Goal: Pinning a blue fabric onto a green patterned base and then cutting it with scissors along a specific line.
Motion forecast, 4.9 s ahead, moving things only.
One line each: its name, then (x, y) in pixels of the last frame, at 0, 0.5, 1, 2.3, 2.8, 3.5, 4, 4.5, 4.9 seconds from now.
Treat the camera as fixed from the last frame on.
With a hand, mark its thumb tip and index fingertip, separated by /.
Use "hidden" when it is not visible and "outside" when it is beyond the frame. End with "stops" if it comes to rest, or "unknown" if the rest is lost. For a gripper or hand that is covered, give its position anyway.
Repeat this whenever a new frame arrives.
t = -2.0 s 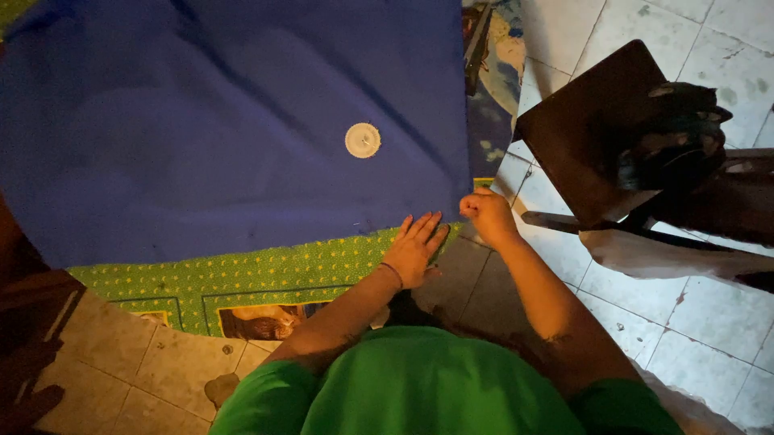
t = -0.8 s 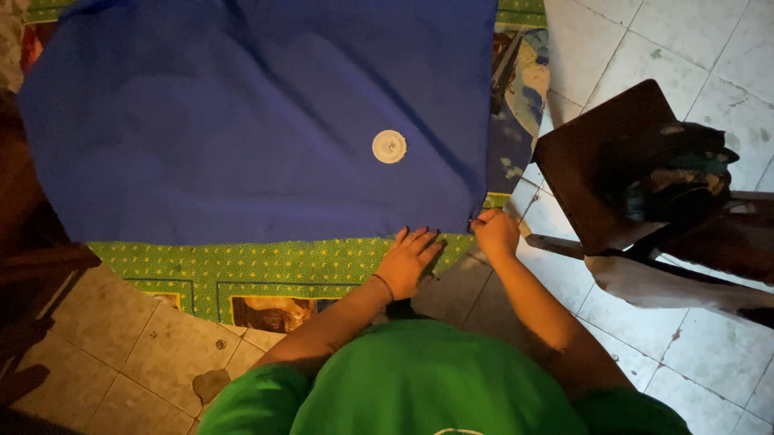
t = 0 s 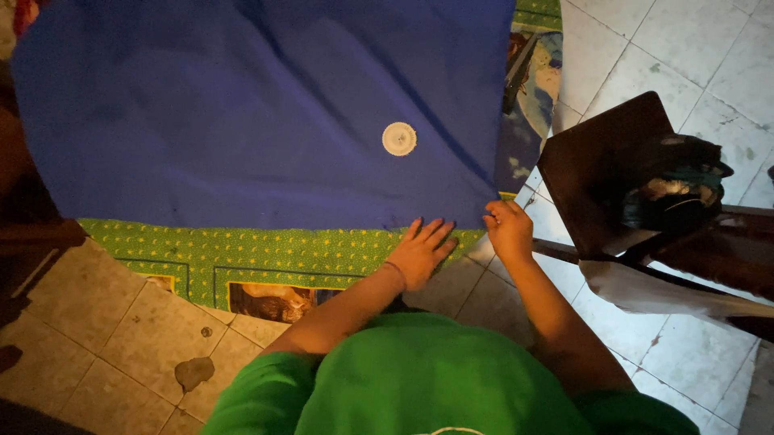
blue fabric: (269, 103) (265, 106) (267, 105) (274, 112) (306, 124) (302, 126) (252, 118) (205, 115) (229, 119)
left hand: (434, 268)/(455, 242) (442, 283)/(466, 239) (438, 278)/(467, 239) (438, 263)/(467, 238) (367, 266)/(364, 247) (167, 224)/(181, 234) (128, 216)/(123, 236) (100, 220)/(83, 254) (110, 224)/(98, 252)
right hand: (485, 217)/(488, 207) (482, 218)/(483, 220) (483, 216)/(486, 222) (481, 215)/(495, 212) (528, 191)/(537, 185) (348, 255)/(343, 224) (319, 254)/(324, 216) (307, 256)/(318, 215) (302, 240)/(325, 214)

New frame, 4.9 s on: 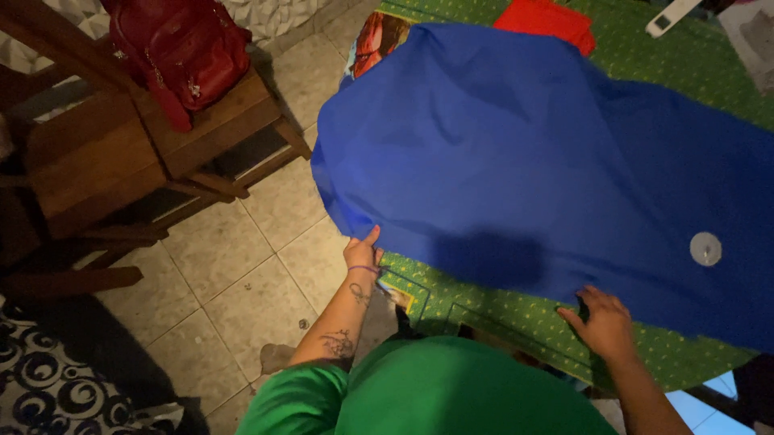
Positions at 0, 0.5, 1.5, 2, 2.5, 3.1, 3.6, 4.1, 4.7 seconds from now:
blue fabric: (544, 181) (554, 173) (546, 180) (525, 184) (511, 178) (497, 174) (496, 178) (485, 151) (501, 174)
left hand: (379, 225)/(361, 246) (375, 227)/(364, 244) (368, 241)/(364, 255) (362, 248)/(356, 256) (356, 227)/(361, 231) (363, 235)/(363, 229) (347, 229)/(359, 237) (343, 225)/(352, 228) (337, 231)/(344, 234)
right hand: (560, 309)/(579, 290) (491, 151)/(494, 139) (460, 9)/(465, 8) (460, 9)/(470, 20) (437, 28)/(447, 15) (465, 10)/(472, 10) (417, 18)/(442, 40) outside (552, 62)/(559, 54)

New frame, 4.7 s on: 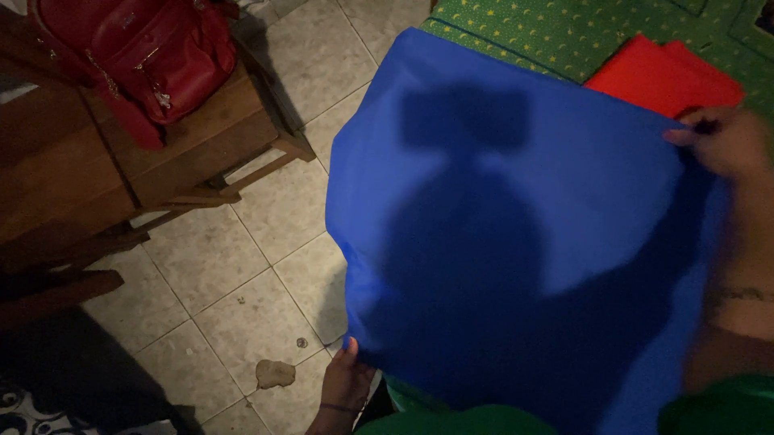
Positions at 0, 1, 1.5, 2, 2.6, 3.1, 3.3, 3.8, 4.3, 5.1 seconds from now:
blue fabric: (556, 254) (620, 272) (638, 298) (624, 296) (629, 298) (632, 297) (629, 298) (652, 321) (652, 321) (634, 296)
round white pin wheel: hidden outside outside outside outside (699, 416) (688, 411) (648, 427) outside (649, 391)
left hand: (353, 339)/(360, 336) (373, 343)/(368, 354) (379, 335)/(371, 348) (364, 330)/(370, 340) (370, 338)/(378, 343) (374, 341)/(381, 340) (372, 335)/(379, 339) (404, 392)/(404, 389) outside (408, 354)/(406, 353)
right hand: (665, 137)/(677, 125) (487, 427)/(496, 377) outside/(567, 421) outside/(606, 428) (757, 433)/(766, 419) (705, 427)/(706, 428) (687, 415)/(702, 425) outside outside outside

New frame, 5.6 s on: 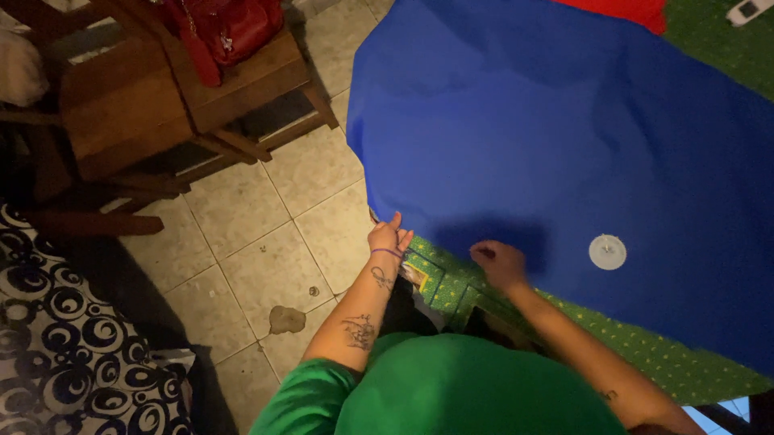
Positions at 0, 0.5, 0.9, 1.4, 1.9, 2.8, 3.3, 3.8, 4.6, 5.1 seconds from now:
blue fabric: (580, 169) (566, 162) (556, 157) (553, 152) (553, 150) (554, 152) (553, 149) (561, 154) (569, 169) (565, 166)
round white pin wheel: (607, 251) (607, 251) (607, 251) (607, 251) (607, 251) (607, 251) (607, 251) (607, 251) (607, 253) (630, 260)
left hand: (400, 214)/(393, 225) (401, 216)/(390, 222) (403, 214)/(390, 223) (403, 211)/(390, 220) (401, 211)/(397, 219) (401, 215)/(398, 222) (397, 211)/(396, 219) (398, 215)/(396, 221) (374, 200)/(380, 213) (385, 198)/(387, 195)
right hand: (471, 251)/(472, 248) (419, 218)/(421, 218) (417, 219)/(417, 220) (412, 217)/(414, 219) (415, 221)/(416, 216) (412, 214)/(412, 214) (407, 218)/(413, 214) (409, 219)/(418, 214) (608, 255)/(636, 259) (623, 264)/(637, 260)

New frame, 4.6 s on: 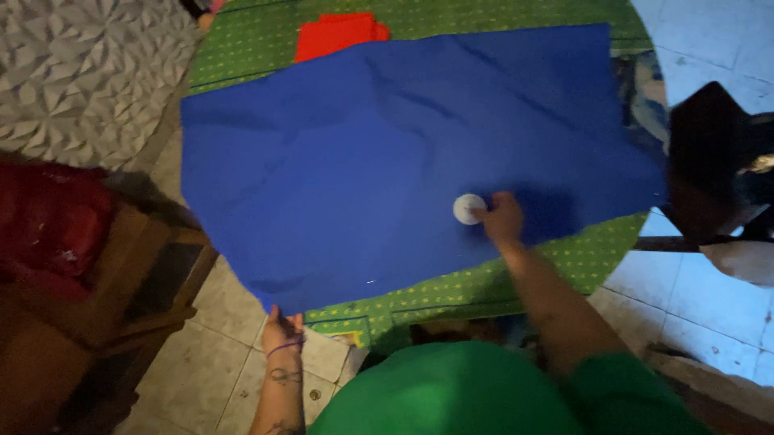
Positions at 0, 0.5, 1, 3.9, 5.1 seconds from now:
blue fabric: (405, 163) (403, 163) (403, 161) (487, 167) (436, 173)
round white pin wheel: (469, 209) (490, 204) (622, 244) hidden hidden
left hand: (273, 300)/(287, 307) (275, 295)/(275, 291) (261, 297)/(269, 290) (327, 270)/(328, 279) (291, 266)/(303, 262)
right hand: (474, 208)/(495, 196) (485, 210)/(492, 199) (614, 237)/(611, 229) (699, 216)/(710, 196) (416, 287)/(415, 274)

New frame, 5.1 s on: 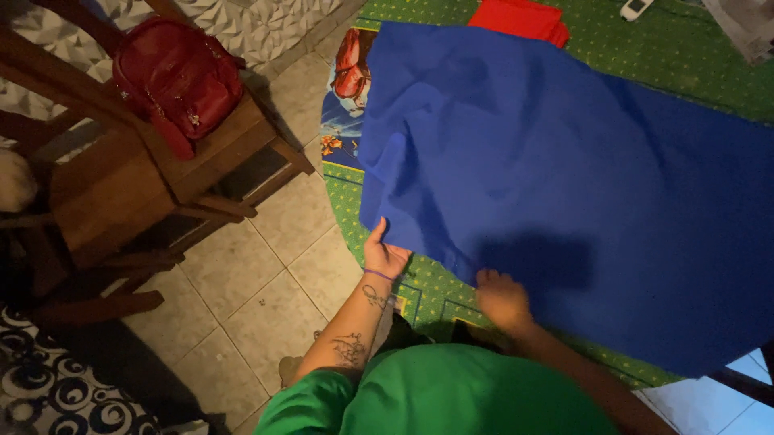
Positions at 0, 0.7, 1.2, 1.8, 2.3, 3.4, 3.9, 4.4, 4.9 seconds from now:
blue fabric: (562, 193) (532, 180) (526, 178) (530, 181) (531, 198) (578, 136) (581, 149) (555, 175) (544, 173)
round white pin wheel: hidden hidden hidden hidden (621, 345) hidden hidden (728, 367) hidden
left hand: (385, 213)/(394, 215) (305, 146)/(289, 142) (304, 176)/(292, 163) (285, 207)/(278, 202) (276, 194)/(272, 187) outside (332, 144)/(316, 123) (344, 201)/(333, 197) (347, 203)/(338, 214)
right hand: (481, 289)/(486, 277) (488, 283)/(489, 283) (506, 281)/(515, 267) (503, 289)/(523, 287) (587, 354)/(632, 336) unknown

